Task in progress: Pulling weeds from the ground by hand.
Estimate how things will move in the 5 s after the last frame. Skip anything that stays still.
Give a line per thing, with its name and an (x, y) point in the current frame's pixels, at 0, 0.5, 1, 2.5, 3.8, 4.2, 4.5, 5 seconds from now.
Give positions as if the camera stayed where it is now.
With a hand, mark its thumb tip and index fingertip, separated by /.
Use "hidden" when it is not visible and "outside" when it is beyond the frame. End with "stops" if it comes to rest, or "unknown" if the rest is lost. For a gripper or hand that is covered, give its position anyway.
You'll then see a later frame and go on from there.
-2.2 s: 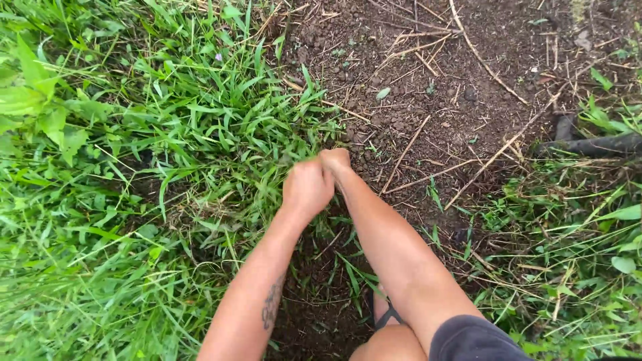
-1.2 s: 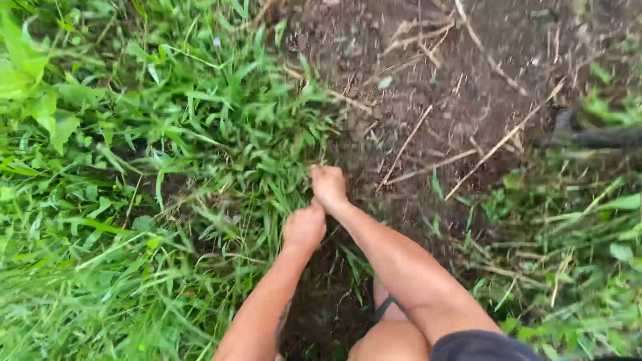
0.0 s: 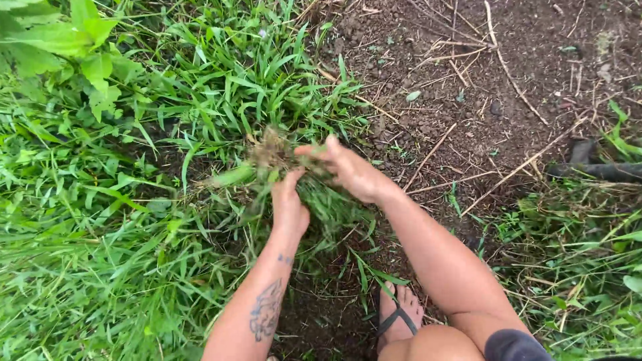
large clump of grassy weeds with roots: (296, 180) (237, 153) (281, 142) (267, 165) (276, 179) (185, 201) (182, 179) (300, 182)
left hand: (297, 172)/(302, 169) (232, 138)/(242, 143) (287, 156)/(269, 148) (273, 165)/(270, 177) (275, 176)/(279, 178) (192, 183)/(194, 185) (192, 185)/(176, 168) (323, 195)/(310, 197)
right hand: (331, 137)/(306, 149) (326, 139)/(334, 153) (303, 169)/(315, 165) (396, 95)/(386, 106) (277, 185)/(281, 190) (343, 181)/(339, 189) (328, 196)/(329, 203) (337, 196)/(336, 211)

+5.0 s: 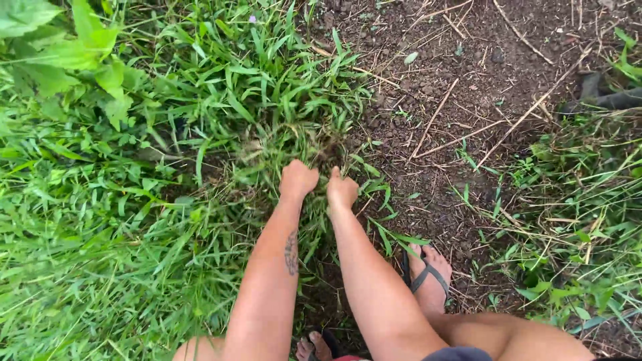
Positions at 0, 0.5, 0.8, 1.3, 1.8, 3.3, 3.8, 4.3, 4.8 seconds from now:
large clump of grassy weeds with roots: (296, 160) (299, 165) (301, 172) (315, 198) (323, 200) outside outside outside hidden
small tuft of grass with roots: hidden hidden hidden hidden hidden (448, 255) (448, 255) (448, 255) (438, 242)
left hand: (317, 167)/(306, 172) (317, 174)/(313, 184) (314, 187)/(308, 192) (327, 223)/(326, 231) (304, 203)/(302, 209) outside (473, 169)/(467, 170) (377, 199)/(363, 190) (397, 231)/(413, 216)
right hand: (335, 169)/(338, 184) (316, 161)/(312, 164) (319, 174)/(317, 177) (336, 198)/(336, 203) (363, 203)/(366, 209) outside outside outside (612, 179)/outside

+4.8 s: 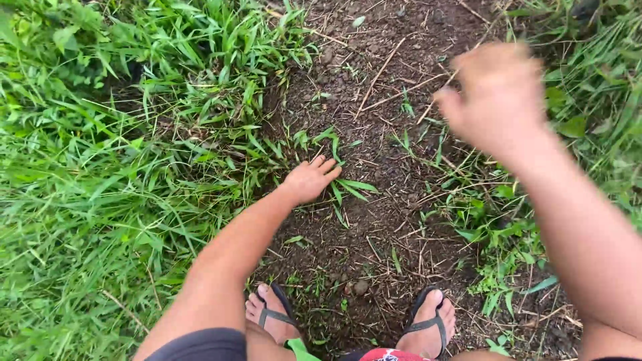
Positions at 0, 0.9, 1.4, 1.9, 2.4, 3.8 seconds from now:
small tuft of grass with roots: (341, 183) (295, 192) (299, 191) (309, 104) (313, 135) (305, 166)
left hand: (319, 184)/(333, 171) (284, 198)/(295, 196) (249, 157)/(246, 146) (252, 162)/(252, 150) (248, 159)/(249, 159) (294, 130)/(288, 126)
right hand: (442, 103)/(463, 76) (289, 166)/(287, 174) (290, 163)/(289, 172) (312, 113)/(310, 126) (319, 132)/(324, 139) (304, 168)/(306, 169)

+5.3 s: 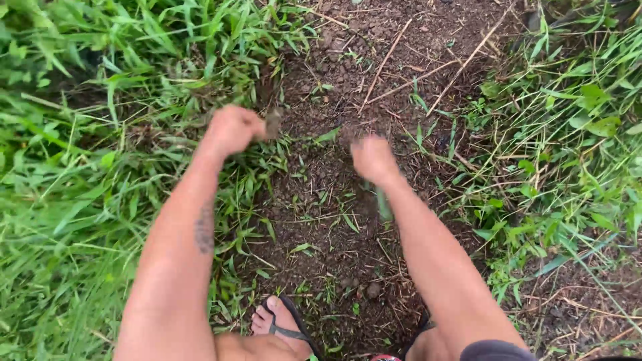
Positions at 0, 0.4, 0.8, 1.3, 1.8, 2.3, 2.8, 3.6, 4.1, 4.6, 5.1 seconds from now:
small tuft of grass with roots: (369, 170) (336, 176) (569, 132) outside hidden hidden hidden hidden hidden hidden hidden
handful of long-stemmed grass weeds: hidden hidden hidden hidden (268, 180) (266, 183) (267, 195) (332, 137) (333, 177) (303, 202) (241, 218)
left hand: (255, 121)/(261, 121) (322, 159)/(320, 153) (334, 162)/(329, 130) (274, 167)/(255, 155) (276, 181)/(257, 177) (259, 202)/(251, 195) (287, 232)/(286, 231) (260, 177)/(256, 179) (259, 182)/(255, 163) (235, 218)/(222, 212) (248, 243)/(246, 246)
right hand: (368, 126)/(366, 142) (341, 152)/(326, 165) (624, 91)/(601, 101) outside (341, 164)/(349, 152) (277, 171)/(266, 186) (262, 178)/(266, 189) (344, 154)/(344, 147) (350, 159)/(360, 166) (295, 182)/(293, 185) (235, 202)/(236, 209)

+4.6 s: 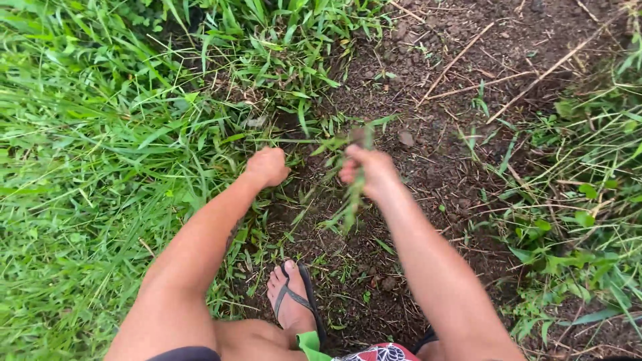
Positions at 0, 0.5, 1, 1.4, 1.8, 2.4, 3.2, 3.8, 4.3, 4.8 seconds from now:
handful of long-stemmed grass weeds: (353, 170) (291, 175) (335, 140) (401, 137) (389, 161) (378, 170) (375, 174) stops
grass clump with muddy roots: hidden hidden hidden hidden (301, 125) (302, 121) (304, 111) (306, 104) (312, 112) (315, 116)
left hand: (286, 173)/(277, 164) (292, 197)/(289, 201) (333, 182)/(334, 167) (314, 131)/(314, 122) (309, 142)/(304, 128) (317, 134)/(313, 134) (307, 29)/(294, 44) (318, 116)/(310, 110) (331, 111)/(324, 114) (326, 114)/(328, 120)
right hand: (351, 149)/(348, 153) (289, 162)/(288, 168) (340, 128)/(336, 140) (427, 91)/(420, 104) (403, 124)/(402, 136) (381, 137)/(385, 150) stops

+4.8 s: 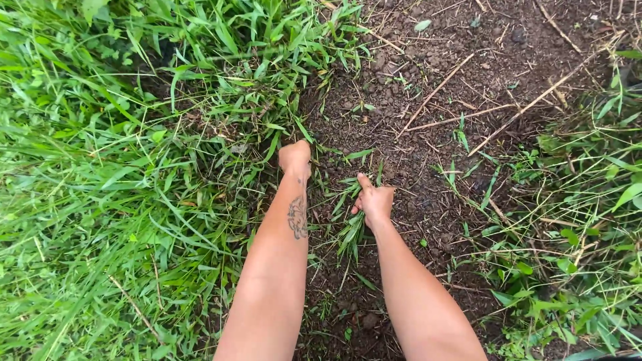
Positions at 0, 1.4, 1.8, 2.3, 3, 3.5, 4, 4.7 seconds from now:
handful of long-stemmed grass weeds: (354, 216) (362, 213) (361, 223) (404, 209) (354, 224) (491, 245) outside outside
grass clump with muddy roots: (291, 148) (294, 174) (265, 221) (176, 233) (330, 193) hidden hidden hidden
left hand: (302, 146)/(305, 152) (294, 162)/(299, 173) (262, 205)/(269, 222) (135, 216)/(150, 239) (314, 171)/(328, 195) (565, 269)/(499, 179) (555, 250)/(522, 199) (301, 202)/(291, 183)
right hand: (360, 173)/(362, 191) (363, 171)/(368, 187) (352, 189)/(359, 197) (424, 166)/(419, 173) (349, 205)/(349, 193) (463, 212)/(470, 211) outside outside

